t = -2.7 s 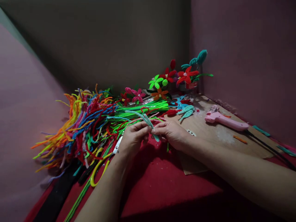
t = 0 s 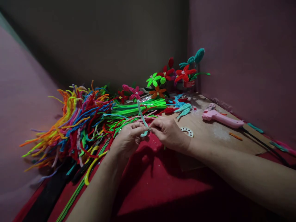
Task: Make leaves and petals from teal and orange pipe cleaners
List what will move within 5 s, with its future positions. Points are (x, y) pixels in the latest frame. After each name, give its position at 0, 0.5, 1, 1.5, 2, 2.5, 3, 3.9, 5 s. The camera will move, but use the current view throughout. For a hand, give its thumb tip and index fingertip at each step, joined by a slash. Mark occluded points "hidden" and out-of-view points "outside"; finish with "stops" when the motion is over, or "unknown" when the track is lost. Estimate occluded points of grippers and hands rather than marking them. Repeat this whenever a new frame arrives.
teal pipe cleaner piece: (147, 126) (149, 125) (150, 123) (150, 122) (148, 127) (153, 132) (152, 131) (149, 124) (146, 124)
left hand: (150, 129)/(146, 132) (150, 127)/(151, 125) (149, 129)/(148, 130) (146, 127)/(148, 130) (145, 127)/(145, 133) (147, 128)/(148, 133) (147, 128)/(147, 132) (147, 125)/(149, 125) (148, 127)/(150, 124)
right hand: (151, 129)/(150, 133) (150, 128)/(154, 132) (152, 129)/(150, 133) (152, 127)/(148, 130) (151, 127)/(148, 131) (154, 132)/(153, 135) (152, 133)/(153, 136) (151, 123)/(148, 127) (151, 131)/(153, 133)

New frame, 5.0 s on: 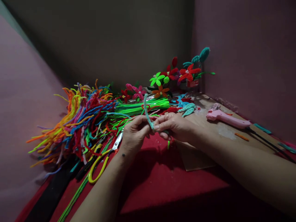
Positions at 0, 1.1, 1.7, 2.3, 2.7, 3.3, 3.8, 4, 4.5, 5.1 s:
left hand: (152, 126)/(154, 122) (149, 120)/(143, 111) (156, 122)/(155, 125) (150, 118)/(150, 118) (154, 119)/(150, 120) (137, 109)/(136, 114) (151, 119)/(147, 126) (151, 119)/(147, 126) (154, 122)/(150, 125) (152, 120)/(151, 122)
right hand: (155, 129)/(157, 132) (151, 130)/(156, 133) (153, 125)/(157, 131) (152, 126)/(157, 132) (152, 126)/(156, 130) (151, 126)/(156, 131) (150, 127)/(152, 131) (151, 129)/(154, 132) (153, 129)/(154, 130) (154, 123)/(156, 125)

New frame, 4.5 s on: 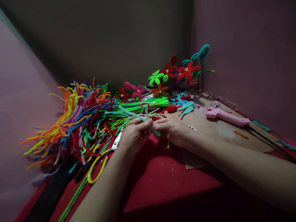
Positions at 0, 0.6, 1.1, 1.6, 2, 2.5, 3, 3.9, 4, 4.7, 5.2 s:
teal pipe cleaner piece: (149, 123) (151, 122) (156, 121) (152, 116) (151, 118) (148, 119) (148, 119) (149, 122) stops
left hand: (154, 121)/(149, 124) (152, 118)/(151, 121) (150, 117)/(150, 118) (146, 113)/(145, 116) (149, 115)/(147, 117) (149, 116)/(148, 118) (151, 118)/(147, 117) (154, 121)/(152, 123) (153, 119)/(151, 123) (153, 120)/(150, 124) (153, 121)/(149, 122)
right hand: (152, 128)/(154, 129) (153, 122)/(155, 124) (159, 111)/(160, 111) (156, 117)/(156, 111) (155, 120)/(157, 116) (152, 126)/(155, 124) (152, 125)/(156, 126) (152, 128)/(154, 129) (152, 129)/(155, 129) (150, 128)/(154, 130) (150, 127)/(152, 130)

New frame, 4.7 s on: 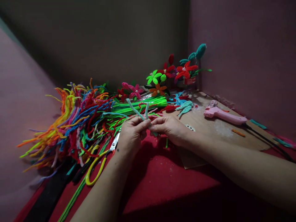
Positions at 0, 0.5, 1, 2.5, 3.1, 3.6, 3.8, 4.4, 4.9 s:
teal pipe cleaner piece: (147, 121) (147, 124) (148, 125) (154, 117) (153, 127) (146, 126) (147, 125) (153, 121) (150, 121)
left hand: (151, 120)/(148, 124) (151, 121)/(147, 122) (151, 120)/(147, 122) (151, 121)/(149, 118) (151, 126)/(152, 131) (150, 128)/(144, 132) (151, 126)/(144, 132) (152, 125)/(150, 129) (149, 123)/(146, 128)
right hand: (148, 128)/(152, 130) (148, 127)/(150, 130) (149, 130)/(150, 133) (153, 122)/(153, 121) (153, 131)/(157, 132) (153, 129)/(152, 133) (150, 129)/(154, 131) (152, 129)/(154, 130) (152, 128)/(151, 130)

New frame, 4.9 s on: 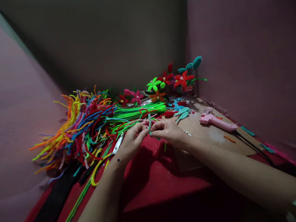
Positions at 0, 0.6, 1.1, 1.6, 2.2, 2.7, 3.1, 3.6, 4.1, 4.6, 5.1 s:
teal pipe cleaner piece: (150, 128) (152, 130) (152, 135) (151, 133) (152, 134) (152, 135) (152, 134) (151, 135) (150, 134) (150, 134) (148, 137)
right hand: (152, 135)/(151, 136) (153, 128)/(149, 128) (152, 131)/(153, 138) (151, 136)/(149, 138) (150, 134)/(152, 137) (148, 133)/(148, 137) (150, 134)/(150, 139) (150, 139)/(153, 145) (149, 138)/(150, 143) (150, 141)/(152, 144) (149, 138)/(153, 145)

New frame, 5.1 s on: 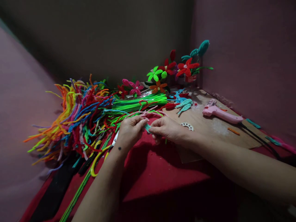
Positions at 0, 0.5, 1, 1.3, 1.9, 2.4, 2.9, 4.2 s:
teal pipe cleaner piece: (148, 128) (153, 132) (158, 117) (157, 116) (155, 116) stops
left hand: (147, 120)/(146, 128) (151, 120)/(152, 124) (156, 129)/(162, 129) (156, 126)/(158, 127) (151, 125)/(152, 126) (153, 126)/(153, 128) (152, 125)/(150, 125) (151, 125)/(152, 126)
right hand: (149, 130)/(153, 137) (150, 128)/(150, 132) (157, 118)/(160, 117) (155, 119)/(158, 118) (157, 123)/(158, 123) (158, 124)/(157, 125) (156, 122)/(155, 124) (153, 122)/(152, 123)

